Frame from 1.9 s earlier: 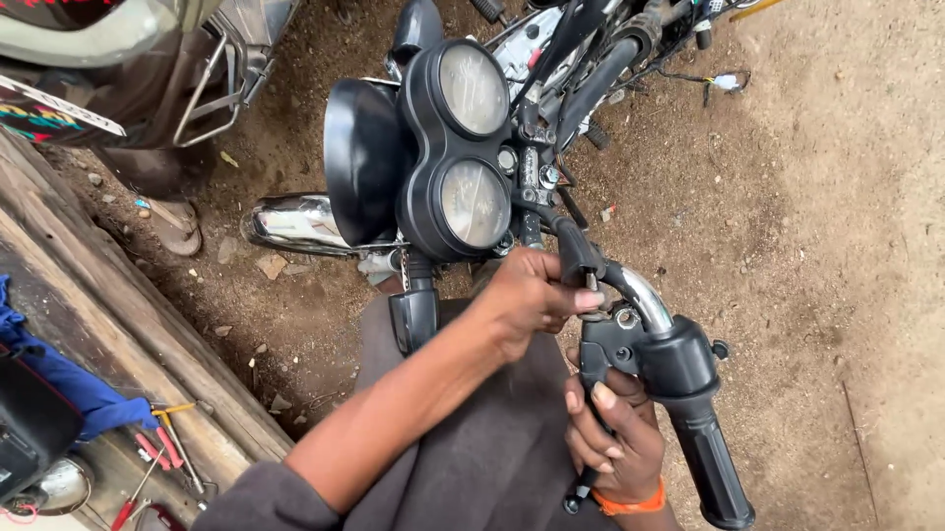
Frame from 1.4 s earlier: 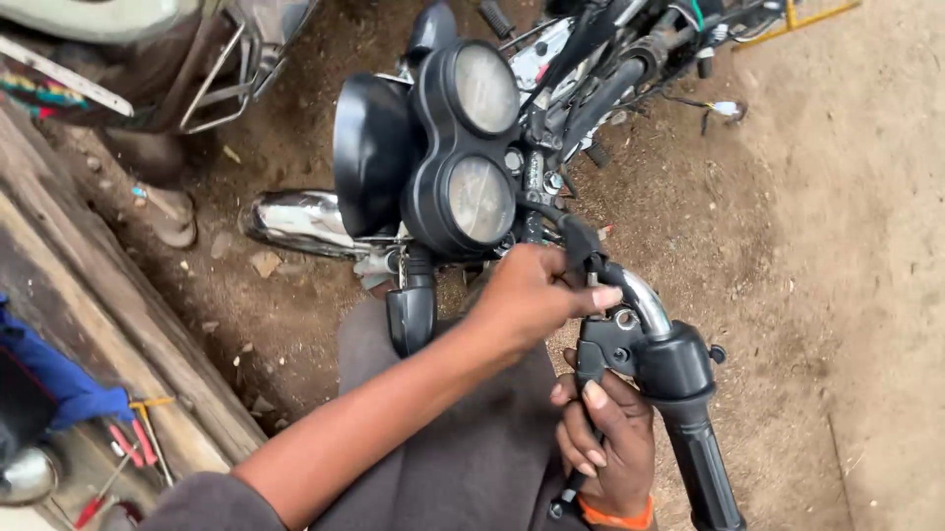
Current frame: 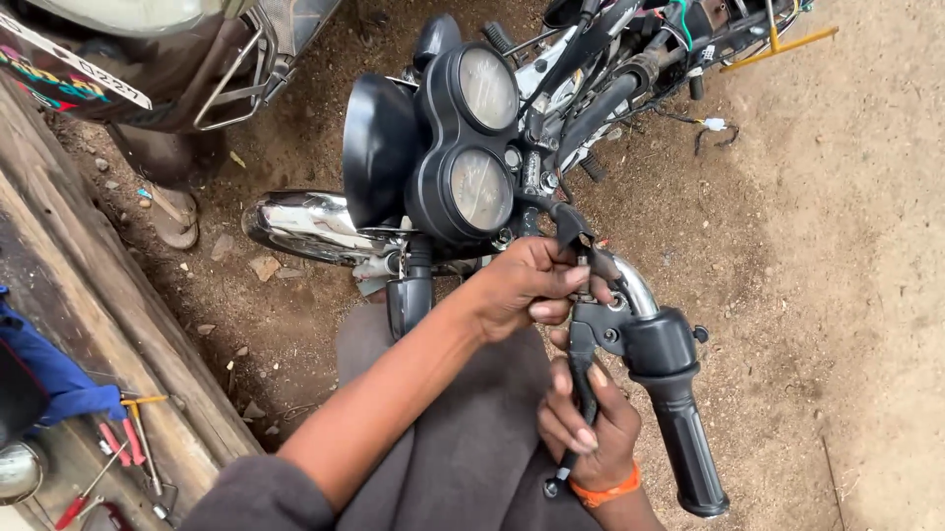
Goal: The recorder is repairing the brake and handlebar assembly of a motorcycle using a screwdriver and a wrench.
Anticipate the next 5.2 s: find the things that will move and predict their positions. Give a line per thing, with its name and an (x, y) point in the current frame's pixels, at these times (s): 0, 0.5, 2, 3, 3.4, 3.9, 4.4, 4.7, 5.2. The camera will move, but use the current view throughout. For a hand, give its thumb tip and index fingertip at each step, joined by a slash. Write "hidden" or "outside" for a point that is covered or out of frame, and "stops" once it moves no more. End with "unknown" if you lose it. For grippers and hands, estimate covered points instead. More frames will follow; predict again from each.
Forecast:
left hand: (580, 272)/(603, 273) (590, 270)/(599, 265) (608, 284)/(561, 259) (562, 275)/(571, 279) (564, 327)/(587, 321) (553, 287)/(588, 316) (550, 278)/(571, 294) (561, 336)/(587, 333) (561, 262)/(591, 280)
right hand: (599, 368)/(559, 335) (606, 434)/(526, 384) (599, 404)/(531, 389) (591, 412)/(540, 413) (587, 416)/(541, 416) (583, 425)/(541, 428) (575, 414)/(539, 422) (576, 425)/(540, 429) (577, 427)/(545, 433)

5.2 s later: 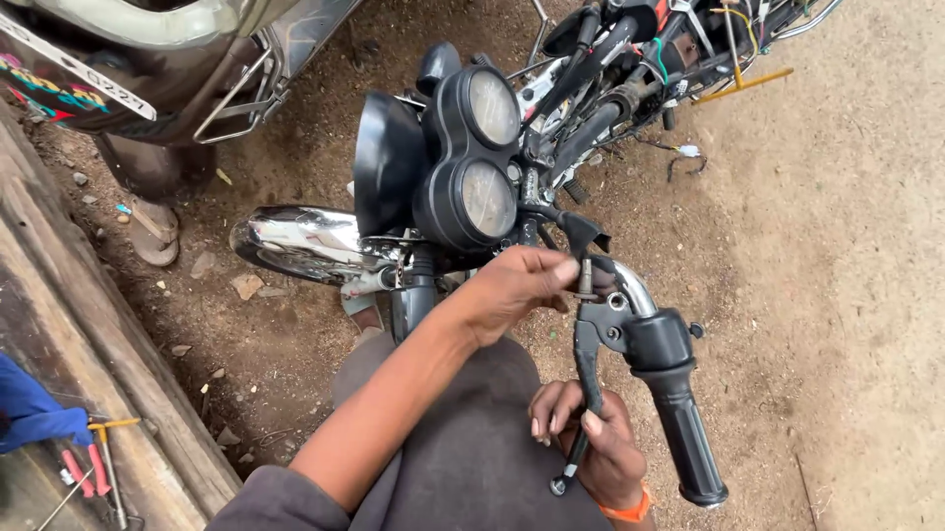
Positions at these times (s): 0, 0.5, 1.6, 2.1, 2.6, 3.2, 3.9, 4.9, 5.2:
black handlebar lever: (592, 392) (586, 388) (568, 378) (562, 369) (529, 335) (541, 350) (548, 359) (556, 372) (582, 376)
black rubber cable boot: (583, 233) (583, 233) (558, 222) (557, 213) (575, 210) (593, 207) (585, 185) (590, 174) (580, 177)
metal cable adjuster: (586, 280) (582, 267) (566, 264) hidden hidden hidden (586, 248) (592, 234) (586, 231)
left hand: (571, 262)/(598, 280) (584, 266)/(577, 268) (573, 263)/(577, 253) (558, 255)/(571, 249) (569, 252)/(567, 249) (585, 251)/(587, 248) (587, 255)/(590, 251) (589, 255)/(593, 250) (575, 272)/(588, 249)
right hand: (594, 418)/(561, 429) (579, 417)/(551, 420) (580, 498)/(576, 439) (585, 376)/(556, 346) (548, 351)/(516, 336) (565, 347)/(535, 323) (570, 364)/(535, 342) (580, 371)/(544, 356) (607, 365)/(562, 359)

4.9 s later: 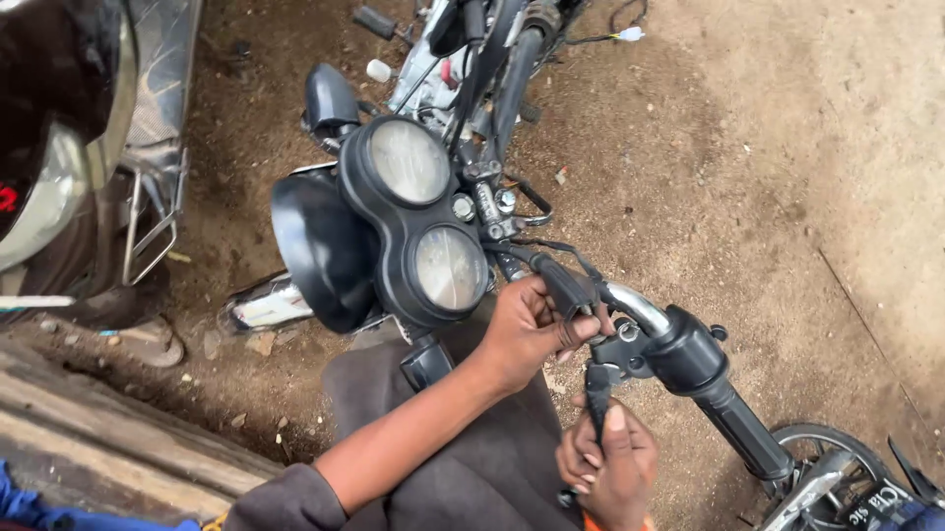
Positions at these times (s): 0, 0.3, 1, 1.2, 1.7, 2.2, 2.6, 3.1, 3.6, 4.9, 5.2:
black handlebar lever: (598, 416) (625, 411) (638, 393) (629, 397) (636, 386) (621, 334) (627, 322) (626, 325) (618, 327) (628, 337) (630, 341)
metal cable adjuster: (591, 330) (583, 334) (590, 315) (590, 315) hidden hidden hidden (610, 318) hidden hidden hidden
left hand: (592, 327)/(594, 309) (585, 357)/(588, 309) (614, 369)/(621, 360) (611, 359)/(622, 364) (621, 347)/(641, 373) (610, 328)/(636, 328) (609, 331)/(632, 324) (620, 325)/(641, 314) (617, 314)/(637, 310) (626, 325)/(612, 298) (631, 333)/(604, 309)
right hand: (622, 414)/(580, 403) (647, 400)/(599, 400) (651, 376)/(609, 378) (641, 378)/(612, 371) (741, 328)/(640, 365) (614, 291)/(612, 289) (616, 261)/(606, 275) (644, 263)/(624, 304) (611, 239)/(597, 242) (641, 272)/(625, 306) (641, 265)/(625, 295)

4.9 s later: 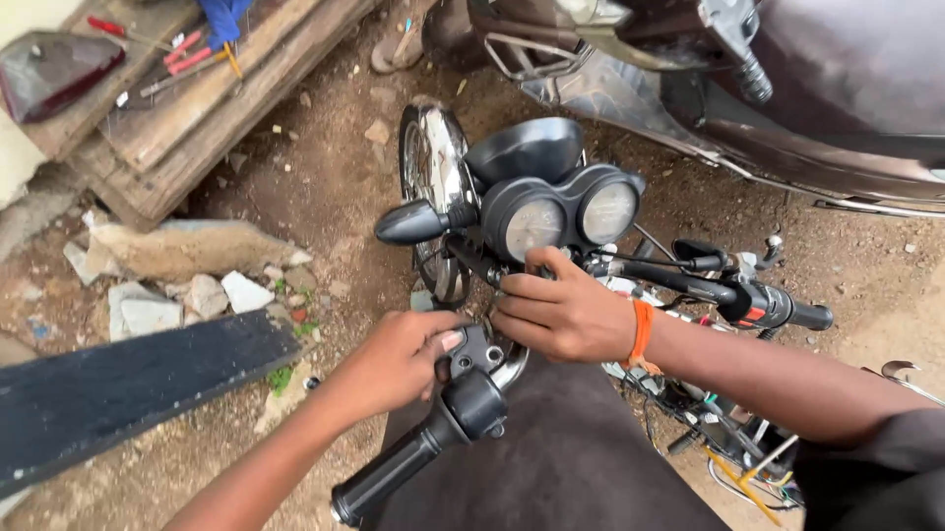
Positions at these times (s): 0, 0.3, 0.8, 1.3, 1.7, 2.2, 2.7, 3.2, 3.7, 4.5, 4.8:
black handlebar lever: (409, 378) (412, 375) (416, 378) (413, 376) (416, 374) (416, 370) (411, 368) (429, 355) stops
left hand: (458, 337)/(477, 333) (450, 341)/(471, 321) (463, 339)/(469, 329) (464, 335)/(473, 325) (484, 338)/(483, 330) (483, 333)/(483, 322) (483, 335)/(475, 327) (475, 341)/(480, 339) (481, 338)/(482, 337) (479, 342)/(482, 333) (478, 346)/(457, 336)
right hand: (521, 333)/(498, 311) (521, 339)/(503, 317) (520, 344)/(519, 330) (516, 326)/(500, 315) (521, 347)/(509, 329) (511, 324)/(504, 323) (508, 332)/(500, 328) (515, 358)/(503, 334) (504, 341)/(506, 338) stops

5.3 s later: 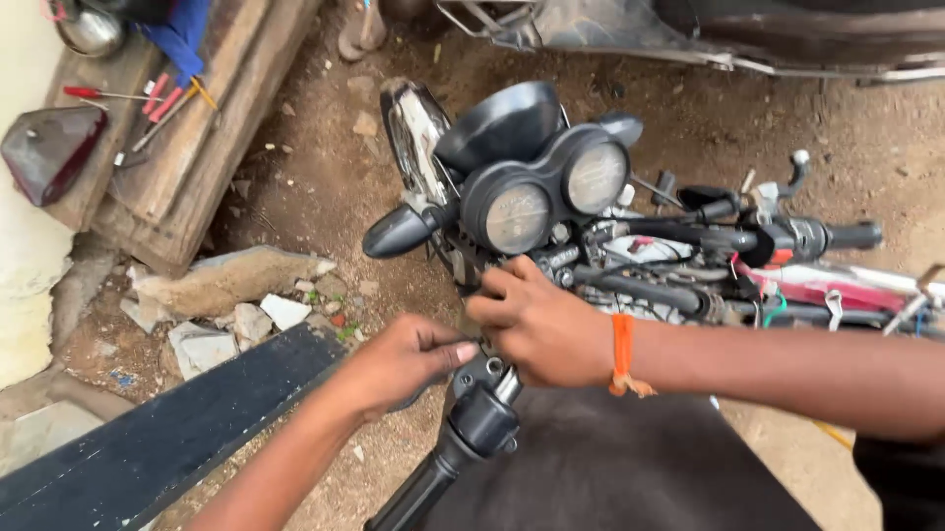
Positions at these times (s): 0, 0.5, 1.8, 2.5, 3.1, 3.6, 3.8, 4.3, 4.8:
black handlebar lever: (416, 392) (418, 390) (410, 377) (400, 318) (410, 349) (408, 348) (412, 344) (403, 352) (399, 311)
black rubber cable boot: hidden hidden (551, 328) hidden hidden hidden hidden hidden (566, 348)
left hand: (475, 352)/(474, 365) (477, 351)/(474, 370) (449, 379)/(459, 350) (427, 339)/(473, 325) (432, 358)/(482, 316) (439, 359)/(479, 320) (442, 361)/(482, 323) (426, 362)/(473, 320) (425, 348)/(459, 325)
right hand: (523, 360)/(515, 341) (508, 345)/(507, 328) (491, 336)/(508, 349) (510, 355)/(512, 335) (527, 347)/(505, 315) (511, 339)/(502, 318) (511, 347)/(509, 339) (524, 351)/(515, 334) (500, 353)/(514, 350)

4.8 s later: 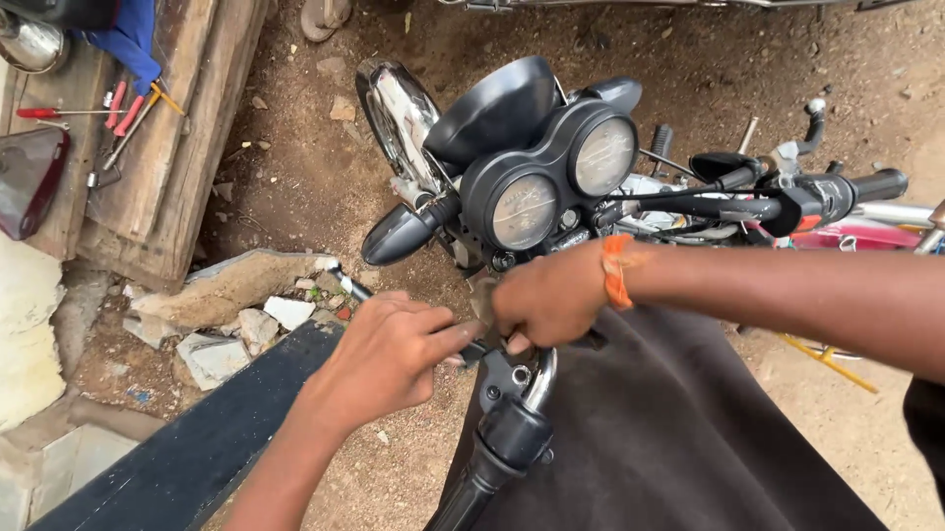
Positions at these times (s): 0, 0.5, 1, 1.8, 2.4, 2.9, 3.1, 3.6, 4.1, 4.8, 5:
black handlebar lever: (411, 324) (406, 316) (420, 299) (410, 323) (403, 327) (405, 343) (403, 343) (401, 344) (397, 352) (388, 359) (391, 340)
left hand: (442, 358)/(476, 332) (436, 346)/(465, 324) (446, 340)/(472, 330) (442, 358)/(475, 322) (433, 357)/(463, 313) (440, 363)/(461, 325) (436, 366)/(459, 324) (431, 361)/(460, 322) (431, 374)/(455, 332) (450, 382)/(453, 336) (463, 370)/(464, 338)
right hand: (519, 352)/(532, 344) (542, 355)/(531, 342) (527, 363)/(505, 328) (536, 360)/(520, 337) (529, 360)/(518, 334) (523, 360)/(525, 336) (525, 365)/(526, 338) (521, 365)/(500, 321) (517, 368)/(524, 349) (522, 350)/(491, 324) (520, 357)/(498, 328)

